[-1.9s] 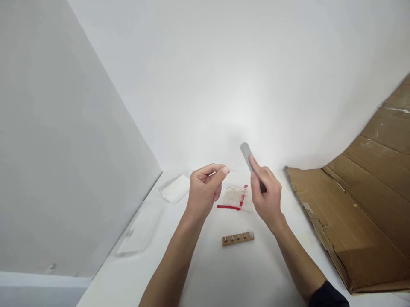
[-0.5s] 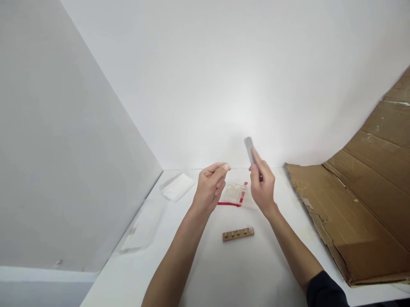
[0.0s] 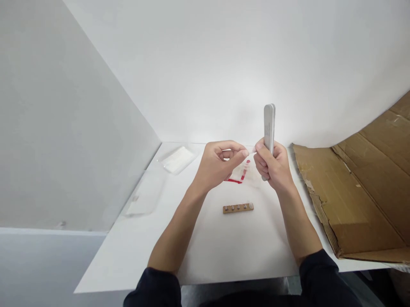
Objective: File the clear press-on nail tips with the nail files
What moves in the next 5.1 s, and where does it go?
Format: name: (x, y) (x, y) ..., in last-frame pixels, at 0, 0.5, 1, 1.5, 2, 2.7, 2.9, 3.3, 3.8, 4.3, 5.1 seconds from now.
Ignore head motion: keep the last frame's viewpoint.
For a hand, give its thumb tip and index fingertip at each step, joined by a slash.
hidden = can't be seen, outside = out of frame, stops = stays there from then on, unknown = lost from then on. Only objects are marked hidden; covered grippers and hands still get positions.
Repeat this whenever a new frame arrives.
grey nail buffer file: (268, 142) (271, 138) (248, 145) (249, 145) (257, 139) (238, 147) (243, 149) (253, 140) (252, 140) (254, 141) (255, 150)
clear press-on nail tip: (250, 152) (246, 144) (233, 139) (231, 140) (233, 140) (235, 142) (236, 142) (236, 143) (234, 140) (232, 141) (236, 144)
left hand: (251, 153)/(247, 159) (246, 145)/(241, 151) (236, 137)/(231, 146) (235, 135)/(228, 147) (230, 140)/(227, 145) (228, 143)/(226, 147) (229, 142)/(226, 145) (231, 143)/(227, 146) (234, 141)/(224, 148) (233, 141)/(230, 147) (228, 144)/(230, 147)
right hand: (256, 141)/(257, 153) (259, 143)/(256, 138) (250, 154)/(248, 137) (249, 153)/(248, 133) (255, 150)/(254, 129) (250, 152)/(240, 137) (252, 153)/(245, 132) stops

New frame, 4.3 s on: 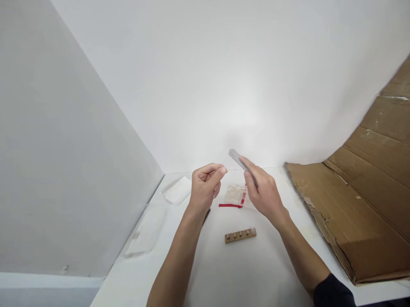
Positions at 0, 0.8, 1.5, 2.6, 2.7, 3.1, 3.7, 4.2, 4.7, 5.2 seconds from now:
grey nail buffer file: (245, 168) (246, 176) (244, 171) (253, 175) (252, 176) (250, 176) (256, 171) (254, 165) (242, 169) (242, 167)
clear press-on nail tip: (227, 170) (231, 171) (234, 169) (241, 179) (241, 181) (240, 182) (244, 172) (241, 171) (232, 170) (232, 171)
left hand: (228, 169)/(226, 175) (224, 172)/(225, 175) (230, 173)/(229, 174) (239, 177)/(237, 183) (241, 180)/(239, 186) (240, 181)/(238, 186) (246, 172)/(244, 183) (242, 171)/(239, 180) (233, 170)/(231, 178) (232, 172)/(231, 180)
right hand: (247, 177)/(237, 160) (246, 179)/(237, 160) (249, 175)/(238, 158) (245, 171)/(245, 181) (244, 174)/(247, 185) (241, 177)/(247, 188) (245, 167)/(249, 178) (248, 168)/(246, 166) (246, 177)/(237, 160) (247, 178)/(234, 162)

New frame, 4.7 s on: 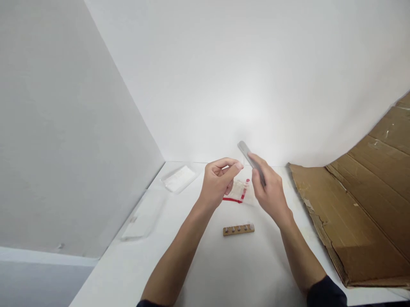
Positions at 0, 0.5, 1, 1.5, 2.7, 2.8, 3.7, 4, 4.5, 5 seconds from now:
grey nail buffer file: (252, 164) (253, 162) (258, 163) (256, 166) (260, 160) (256, 172) (255, 167) (262, 163) (258, 167) (254, 172)
left hand: (243, 164)/(240, 172) (242, 166)/(240, 174) (241, 159)/(235, 169) (243, 161)/(240, 169) (244, 166)/(242, 173) (246, 167)/(244, 174) (238, 168)/(243, 172) (239, 168)/(246, 171) (238, 166)/(241, 170) (231, 160)/(233, 166)

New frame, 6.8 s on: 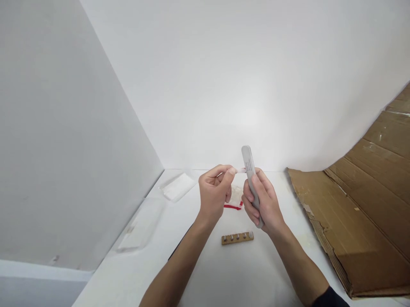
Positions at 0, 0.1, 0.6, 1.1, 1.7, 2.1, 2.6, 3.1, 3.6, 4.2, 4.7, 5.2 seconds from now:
grey nail buffer file: (253, 186) (251, 185) (251, 169) (249, 172) (252, 173) (248, 172) (248, 172) (250, 176) (250, 182) (250, 178) (246, 183) (247, 179)
clear press-on nail tip: (239, 170) (237, 169) (238, 173) (238, 173) (238, 174) (236, 174) (237, 177) (235, 175) (236, 178) (236, 177) (235, 175) (233, 173)
left hand: (235, 168)/(236, 178) (235, 168)/(235, 176) (242, 169)/(234, 180) (240, 171)/(230, 182) (240, 173)/(227, 185) (240, 169)/(235, 180) (241, 173)/(232, 186) (239, 172)/(229, 183) (240, 173)/(229, 186) (240, 173)/(229, 183) (239, 172)/(225, 183) (238, 170)/(226, 180)
right hand: (252, 172)/(242, 176) (251, 174)/(242, 170) (251, 183)/(251, 161) (249, 185)/(251, 169) (248, 187)/(252, 177) (250, 185)/(251, 180) (252, 185)/(249, 182) (253, 188)/(246, 185) (252, 188)/(246, 183) (251, 187)/(247, 181) (250, 188)/(248, 180) (249, 188)/(251, 183)

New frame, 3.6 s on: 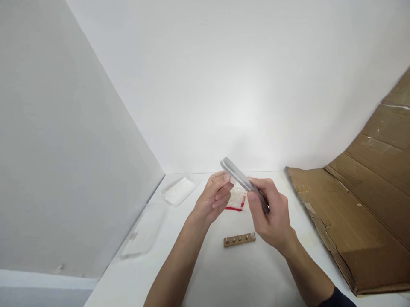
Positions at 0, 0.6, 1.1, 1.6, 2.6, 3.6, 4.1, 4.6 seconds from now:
grey nail buffer file: (245, 182) (244, 178) (241, 184) (242, 179) (254, 180) (243, 170) (243, 168) (262, 202)
clear press-on nail tip: (231, 179) (231, 179) (230, 176) (228, 174) (234, 179) (226, 174) (226, 173) (224, 218)
left hand: (234, 175)/(225, 187) (234, 174)/(225, 185) (233, 173)/(221, 184) (233, 171)/(222, 182) (234, 178)/(220, 189) (221, 175)/(225, 184) (223, 174)/(225, 182) (221, 221)/(223, 230)
right hand: (247, 189)/(241, 184) (246, 188)/(242, 181) (245, 188)/(243, 181) (244, 189)/(245, 183) (254, 190)/(259, 191) (241, 182)/(250, 188) (244, 174)/(250, 180) (251, 204)/(254, 205)

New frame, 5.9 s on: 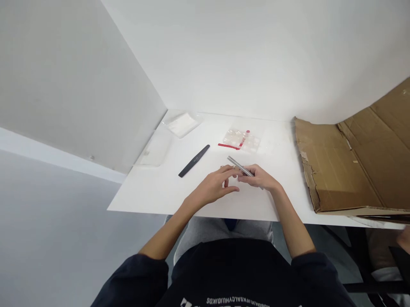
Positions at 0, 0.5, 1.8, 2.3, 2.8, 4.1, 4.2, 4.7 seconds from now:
grey nail buffer file: (243, 169) (248, 170) (259, 160) stops
clear press-on nail tip: (236, 177) (238, 174) (236, 164) stops
left hand: (238, 188)/(243, 176) (240, 180)/(241, 172) (241, 168)/(240, 164) stops
right hand: (238, 180)/(239, 181) (240, 172)/(239, 177) (251, 157)/(248, 162) stops

